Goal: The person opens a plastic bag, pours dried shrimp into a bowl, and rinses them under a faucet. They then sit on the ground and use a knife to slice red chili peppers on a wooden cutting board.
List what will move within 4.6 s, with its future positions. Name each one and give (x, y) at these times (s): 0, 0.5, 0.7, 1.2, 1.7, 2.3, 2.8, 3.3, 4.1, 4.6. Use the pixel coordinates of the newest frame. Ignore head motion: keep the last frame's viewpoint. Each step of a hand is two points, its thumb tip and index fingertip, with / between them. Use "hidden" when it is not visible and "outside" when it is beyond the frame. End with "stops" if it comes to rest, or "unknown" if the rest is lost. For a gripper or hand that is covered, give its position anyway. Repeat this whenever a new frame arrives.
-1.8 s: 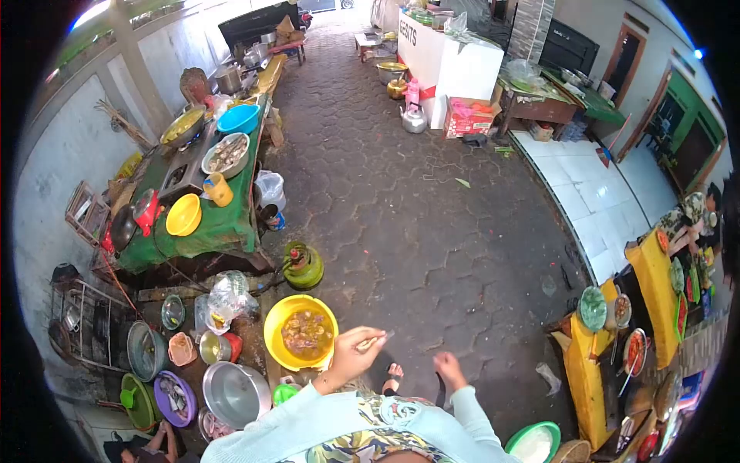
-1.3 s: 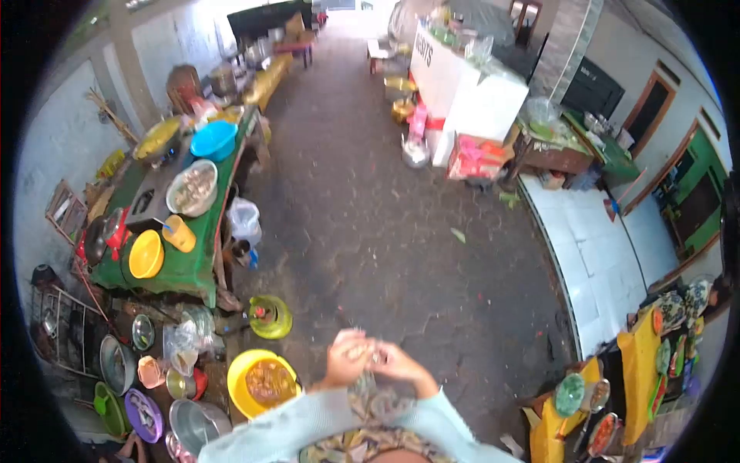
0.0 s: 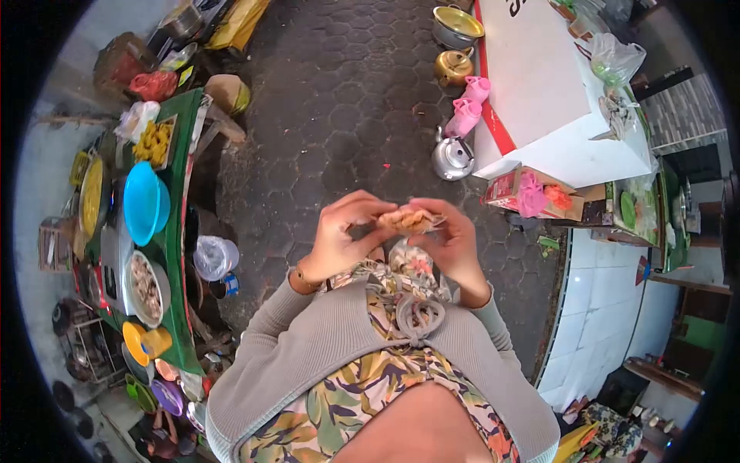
small clear plastic bag: (409, 220) (403, 13) outside outside outside outside outside stops
left hand: (389, 229)/(393, 207) (390, 22)/(393, 9) outside outside outside outside outside outside outside outside
right hand: (407, 242)/(409, 206) (405, 16)/(402, 5) outside outside outside outside outside stops

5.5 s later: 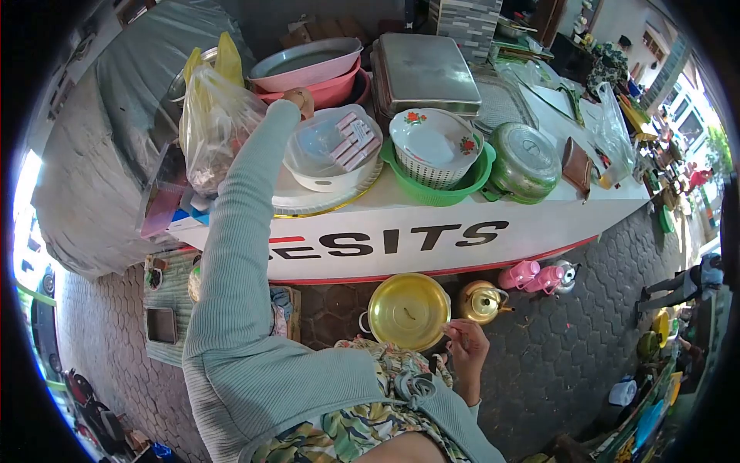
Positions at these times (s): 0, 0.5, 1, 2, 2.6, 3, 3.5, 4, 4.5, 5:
small clear plastic bag: (447, 330) (445, 331) (424, 318) (407, 318) (394, 325) (401, 318) (404, 319) (389, 323) (471, 363) (606, 398)
light blue plastic bowl: (323, 135) (311, 109) (303, 214) (401, 320) (398, 322) (403, 323) (400, 317) (393, 323) (451, 352) (570, 365)
dried shrimp: hidden hidden hidden (385, 325) (390, 325) (398, 328) (394, 317) (384, 321) (451, 349) (575, 366)
left hand: (311, 123)/(304, 121) (303, 84)/(302, 79) (256, 196)/(255, 181) (373, 307)/(379, 296) (370, 312)/(378, 293) (374, 310)/(378, 280) (369, 310)/(373, 282) (363, 314)/(371, 291) (436, 336)/(447, 323) (566, 356)/(572, 343)
right hand: (449, 330)/(452, 325) (447, 328)/(448, 324) (430, 314)/(425, 310) (418, 324)/(413, 305) (406, 326)/(403, 316) (419, 320)/(414, 310) (428, 318)/(418, 307) (404, 331)/(395, 314) (471, 368)/(476, 358) (608, 400)/(615, 396)

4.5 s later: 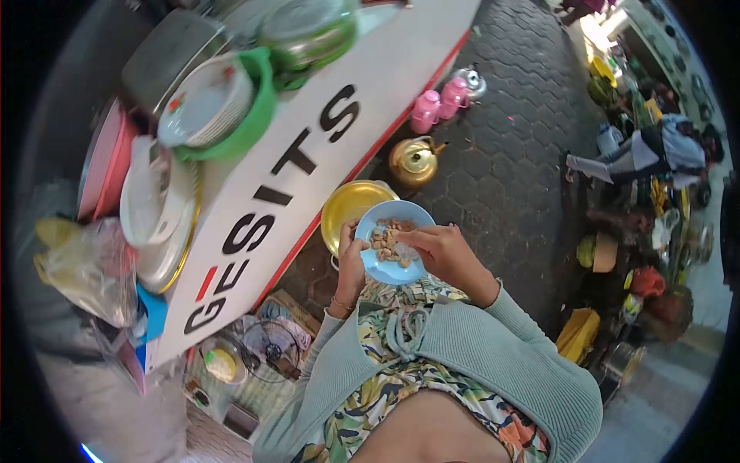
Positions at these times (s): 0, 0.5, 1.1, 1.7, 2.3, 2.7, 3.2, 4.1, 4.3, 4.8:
small clear plastic bag: (406, 247) (599, 166) (615, 123) (602, 59) (584, 16) (575, 11) (576, 9) hidden hidden hidden
light blue plastic bowl: (395, 242) (536, 157) (552, 85) (572, 35) outside outside outside outside outside outside
dried shrimp: (390, 241) (536, 156) (552, 87) (570, 33) outside outside outside outside outside outside
left hand: (363, 243)/(364, 221) (516, 153)/(512, 136) (538, 75)/(538, 71) (562, 27)/(558, 23) outside outside outside outside outside outside
right hand: (412, 250)/(405, 238) (603, 167)/(607, 158) (620, 125)/(621, 121) (605, 59)/(604, 55) (586, 15)/(585, 14) (579, 12)/(579, 12) (579, 11)/(577, 9) (592, 40)/(592, 41) (599, 29)/(600, 30) (596, 25)/(596, 25)

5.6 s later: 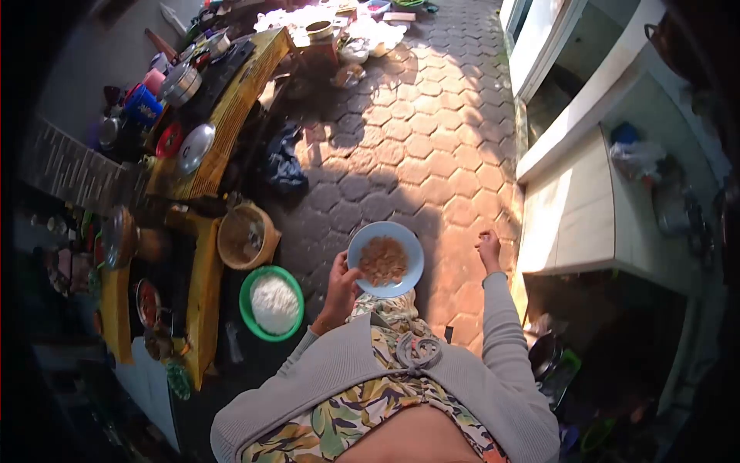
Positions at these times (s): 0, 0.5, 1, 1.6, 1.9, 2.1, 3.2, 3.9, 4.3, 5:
light blue plastic bowl: (385, 259) (448, 79) (463, 31) outside outside outside outside outside outside outside
dried shrimp: (383, 260) (446, 79) (462, 31) outside outside outside outside outside outside outside
left hand: (361, 274)/(358, 251) (430, 79)/(426, 72) (451, 29)/(447, 28) outside outside outside outside outside outside outside
right hand: (479, 240)/(479, 239) (496, 215)/(495, 215) (501, 81)/(502, 80) (515, 103)/(516, 104) (512, 72)/(515, 74) (494, 32)/(493, 34) outside outside outside outside

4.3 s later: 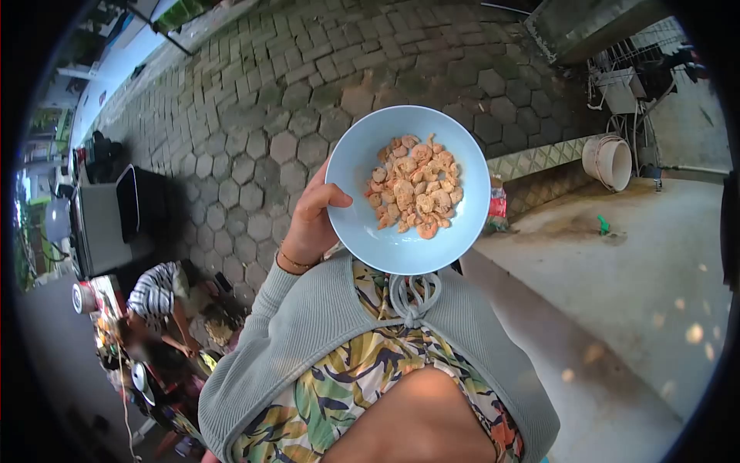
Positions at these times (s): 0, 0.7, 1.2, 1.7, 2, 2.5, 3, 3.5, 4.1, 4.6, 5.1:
light blue plastic bowl: (408, 189) outside (613, 22) (654, 64) (654, 116) (638, 177) (635, 186) (631, 186) stops
dried shrimp: (413, 185) outside (613, 23) (654, 64) (654, 113) (638, 175) (635, 185) (632, 185) stops
white plastic bucket: (607, 162) (607, 162) (607, 162) (607, 162) (616, 168) (625, 167) stops
metal faucet with black lever: hidden (663, 185) (663, 185) (663, 185) (663, 185) (653, 197) (655, 195) (651, 195) (647, 196) stops
left hand: (338, 206)/(359, 153) outside (604, 5)/(604, 14) (650, 51)/(649, 53) (653, 105)/(651, 107) (640, 170)/(636, 171) (635, 177)/(633, 179) (632, 178)/(630, 180) stops
right hand: (445, 251)/(445, 246) (508, 165)/(509, 163) (536, 138)/(536, 141) (605, 126)/(601, 126) (650, 167)/(648, 169) (653, 192)/(652, 195) (656, 189)/(654, 192) (653, 188)/(651, 192) stops

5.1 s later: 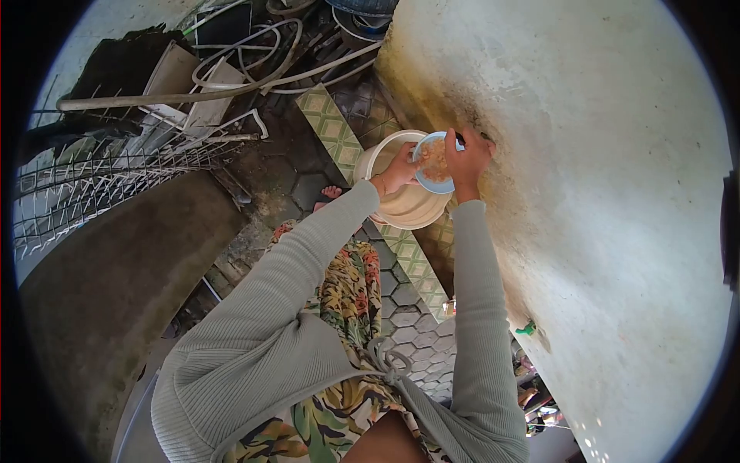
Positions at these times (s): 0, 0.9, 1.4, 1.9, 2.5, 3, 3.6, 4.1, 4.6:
light blue plastic bowl: (437, 162) (428, 162) (430, 161) (428, 164) (411, 184) (393, 220) (378, 258) (369, 280) (386, 295)
dried shrimp: (436, 161) (427, 155) (430, 159) (417, 157) (403, 178) (386, 220) (368, 263) (356, 285) (375, 304)
left hand: (422, 164)/(420, 145) (407, 168)/(410, 148) (409, 161)/(412, 140) (402, 169)/(406, 144) (382, 191)/(384, 161) (362, 230)/(368, 194) (344, 269)/(352, 234) (336, 290)/(343, 254) (347, 304)/(358, 267)
right hand: (449, 131)/(458, 140) (424, 158)/(435, 150) (450, 132)/(451, 124) (414, 161)/(424, 141) (411, 183)/(411, 163) (401, 216)/(406, 191) (382, 269)/(383, 253) (376, 283)/(378, 270) (386, 302)/(391, 292)

